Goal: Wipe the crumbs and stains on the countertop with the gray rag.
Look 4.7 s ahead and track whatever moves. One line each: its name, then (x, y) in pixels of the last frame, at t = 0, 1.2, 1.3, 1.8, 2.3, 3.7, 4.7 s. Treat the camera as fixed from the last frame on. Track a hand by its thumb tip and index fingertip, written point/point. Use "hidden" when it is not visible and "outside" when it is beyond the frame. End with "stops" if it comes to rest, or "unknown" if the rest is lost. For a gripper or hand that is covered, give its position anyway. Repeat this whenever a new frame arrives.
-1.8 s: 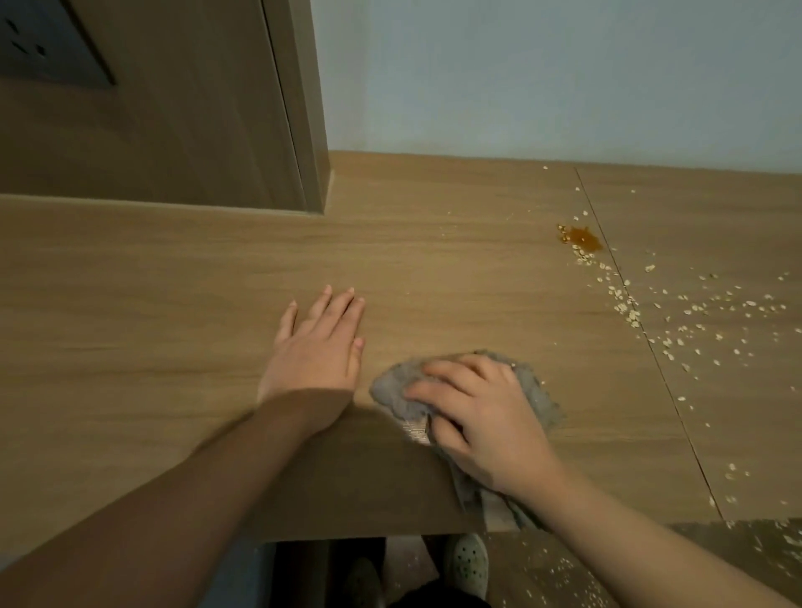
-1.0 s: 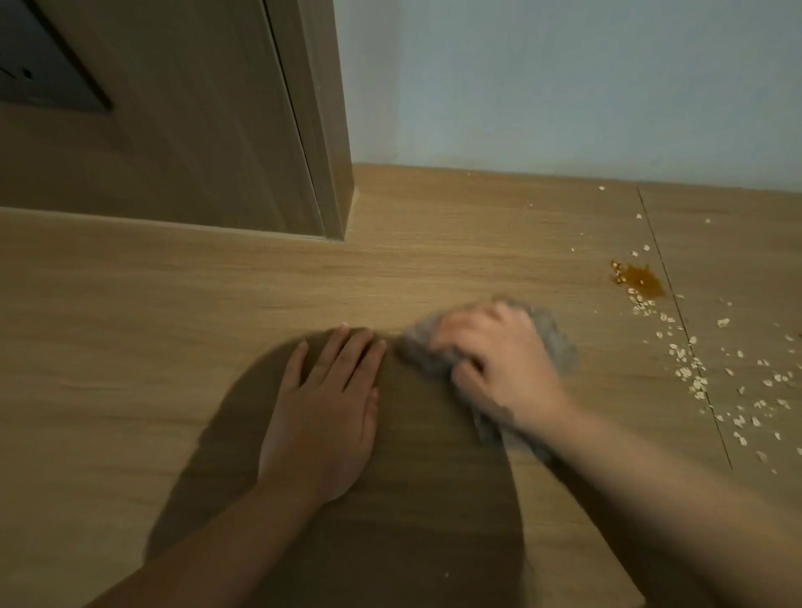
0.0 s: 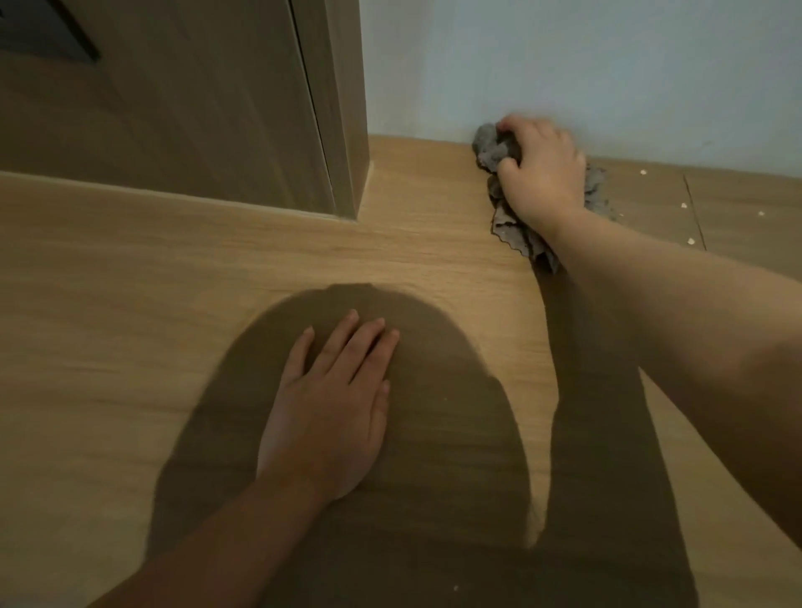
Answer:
gray rag: (533, 198) outside outside (510, 574) (561, 579) (543, 411) (412, 571)
left hand: (383, 375)/(385, 333) (421, 496)/(412, 435) (479, 517)/(472, 491) (481, 495)/(452, 408) (672, 558)/(588, 463) (648, 386)/(574, 321) (463, 510)/(398, 464)
right hand: (507, 156)/(501, 119) outside (535, 607)/(556, 574) (672, 576)/(635, 507) outside outside outside

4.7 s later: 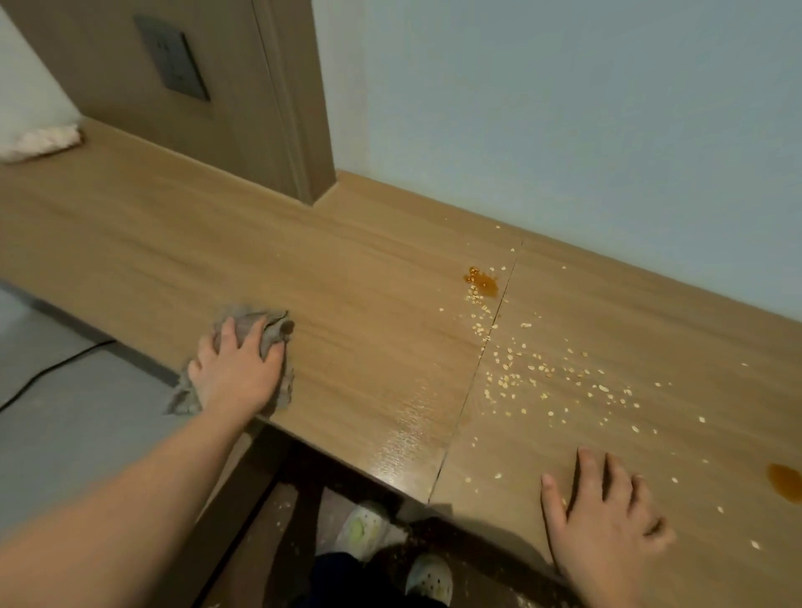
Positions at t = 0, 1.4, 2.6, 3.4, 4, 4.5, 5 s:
gray rag: (241, 360) (250, 334) (297, 347) (271, 351) (330, 348) (433, 370) (390, 295)
left hand: (278, 337)/(262, 313) (283, 313)/(272, 287) (330, 341)/(340, 305) (283, 324)/(260, 297) (351, 328)/(345, 291) (466, 369)/(480, 331) (416, 275)/(408, 249)
right hand: (546, 467)/(580, 441) (373, 359)/(384, 325) (370, 358)/(385, 326) (468, 380)/(465, 356) (584, 393)/(601, 375) (606, 416)/(630, 404) (599, 324)/(597, 307)

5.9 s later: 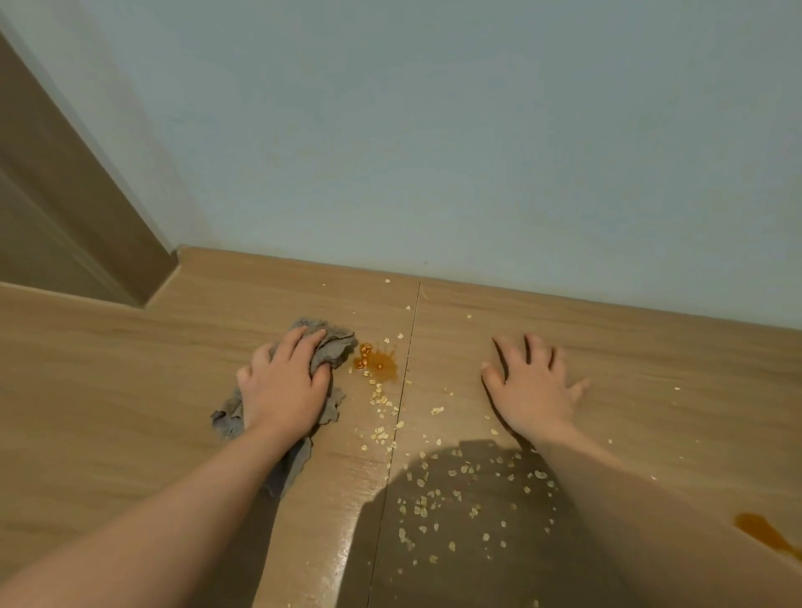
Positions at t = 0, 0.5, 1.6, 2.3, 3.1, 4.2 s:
gray rag: (291, 395) (303, 396) (331, 331) (392, 288) (439, 344) (391, 499)
left hand: (323, 354)/(318, 321) (334, 360)/(340, 327) (358, 308)/(365, 278) (413, 276)/(423, 255) (477, 348)/(502, 340) (428, 511)/(467, 497)
right hand: (485, 358)/(495, 334) (485, 356)/(496, 329) (482, 359)/(497, 330) (482, 360)/(498, 326) (536, 387)/(535, 364) (537, 423)/(535, 387)

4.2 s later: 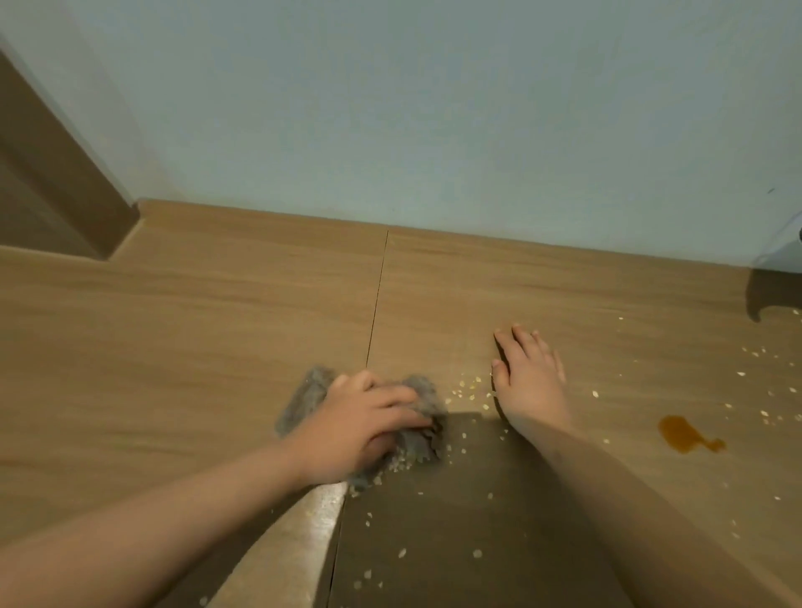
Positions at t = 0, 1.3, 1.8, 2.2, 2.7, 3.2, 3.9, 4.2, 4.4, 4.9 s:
gray rag: (363, 420) (353, 369) (325, 339) (376, 400) (300, 471) (298, 481) (321, 546) (174, 528) (301, 596) (375, 568)
left hand: (398, 427)/(433, 415) (385, 336)/(406, 319) (347, 301)/(351, 276) (412, 382)/(436, 357) (329, 452)/(363, 410) (323, 447)/(348, 410) (351, 509)/(382, 468) (181, 488)/(196, 441) (319, 561)/(343, 502) (392, 544)/(412, 493)
right hand: (497, 352)/(496, 322) (493, 407)/(494, 371) (488, 404)/(493, 368) (488, 408)/(493, 369) (486, 411)/(495, 372) (487, 417)/(494, 380) (493, 502)/(494, 456) (481, 529)/(495, 479) (480, 530)/(495, 480) (516, 543)/(495, 486)

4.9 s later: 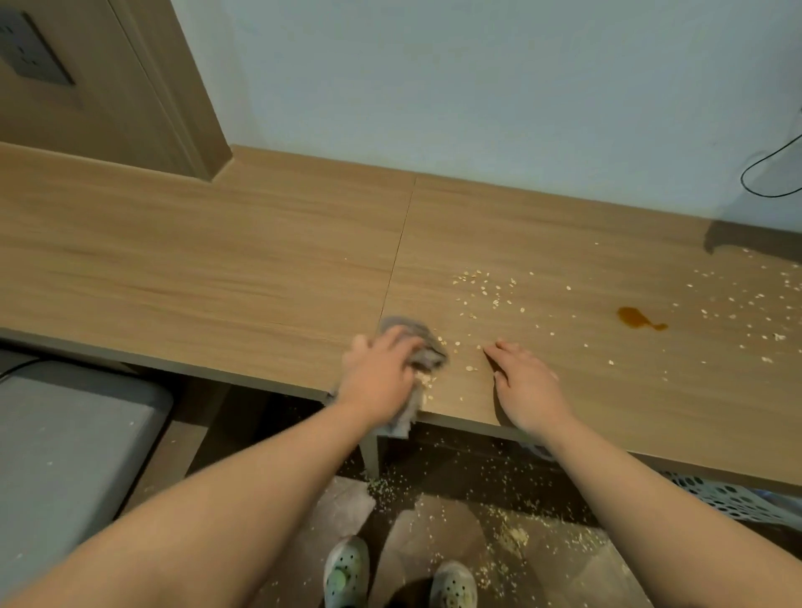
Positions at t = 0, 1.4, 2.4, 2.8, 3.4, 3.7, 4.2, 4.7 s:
gray rag: (395, 374) (438, 381) (439, 381) (400, 361) (403, 281) (399, 276) (474, 331) (518, 353)
left hand: (409, 355)/(424, 330) (461, 357)/(477, 331) (452, 360)/(445, 329) (419, 339)/(422, 310) (418, 258)/(412, 238) (410, 249)/(410, 229) (501, 310)/(519, 293) (554, 344)/(566, 317)
right hand: (496, 364)/(484, 333) (578, 381)/(560, 350) (606, 407)/(595, 368) (558, 349)/(549, 324) (553, 293)/(565, 299) (560, 294)/(566, 290) (579, 309)/(573, 290) (631, 348)/(637, 320)

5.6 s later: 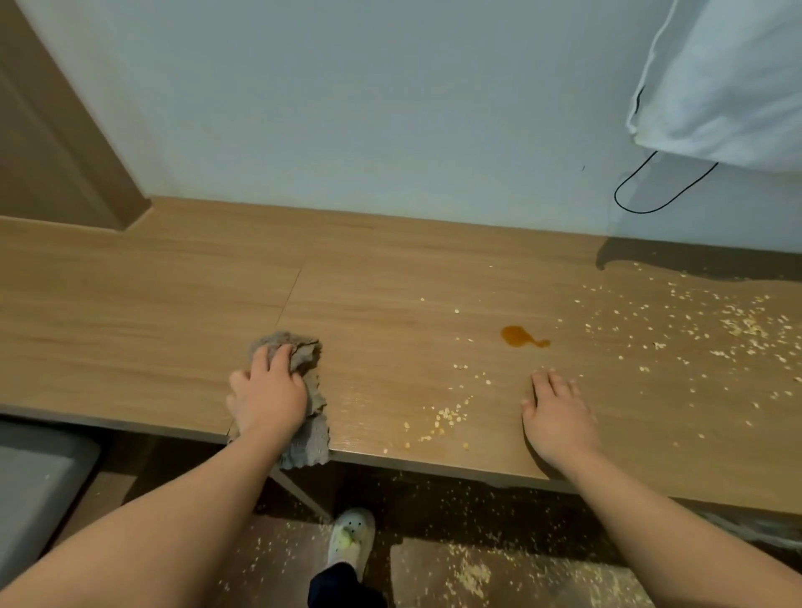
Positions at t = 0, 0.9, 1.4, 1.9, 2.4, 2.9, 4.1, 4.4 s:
gray rag: (286, 396) (409, 435) (379, 372) (400, 299) (412, 311) (424, 310) (461, 277) (499, 337)
left hand: (292, 366)/(282, 338) (433, 409)/(447, 374) (394, 339)/(393, 312) (413, 272)/(414, 253) (426, 282)/(431, 265) (435, 281)/(435, 263) (480, 253)/(491, 245) (518, 339)/(541, 334)
right hand: (524, 391)/(535, 362) (530, 401)/(536, 366) (545, 350)/(539, 346) (558, 295)/(557, 302) (554, 304)/(557, 290) (558, 306)/(557, 288) (564, 304)/(557, 280) (566, 309)/(559, 286)

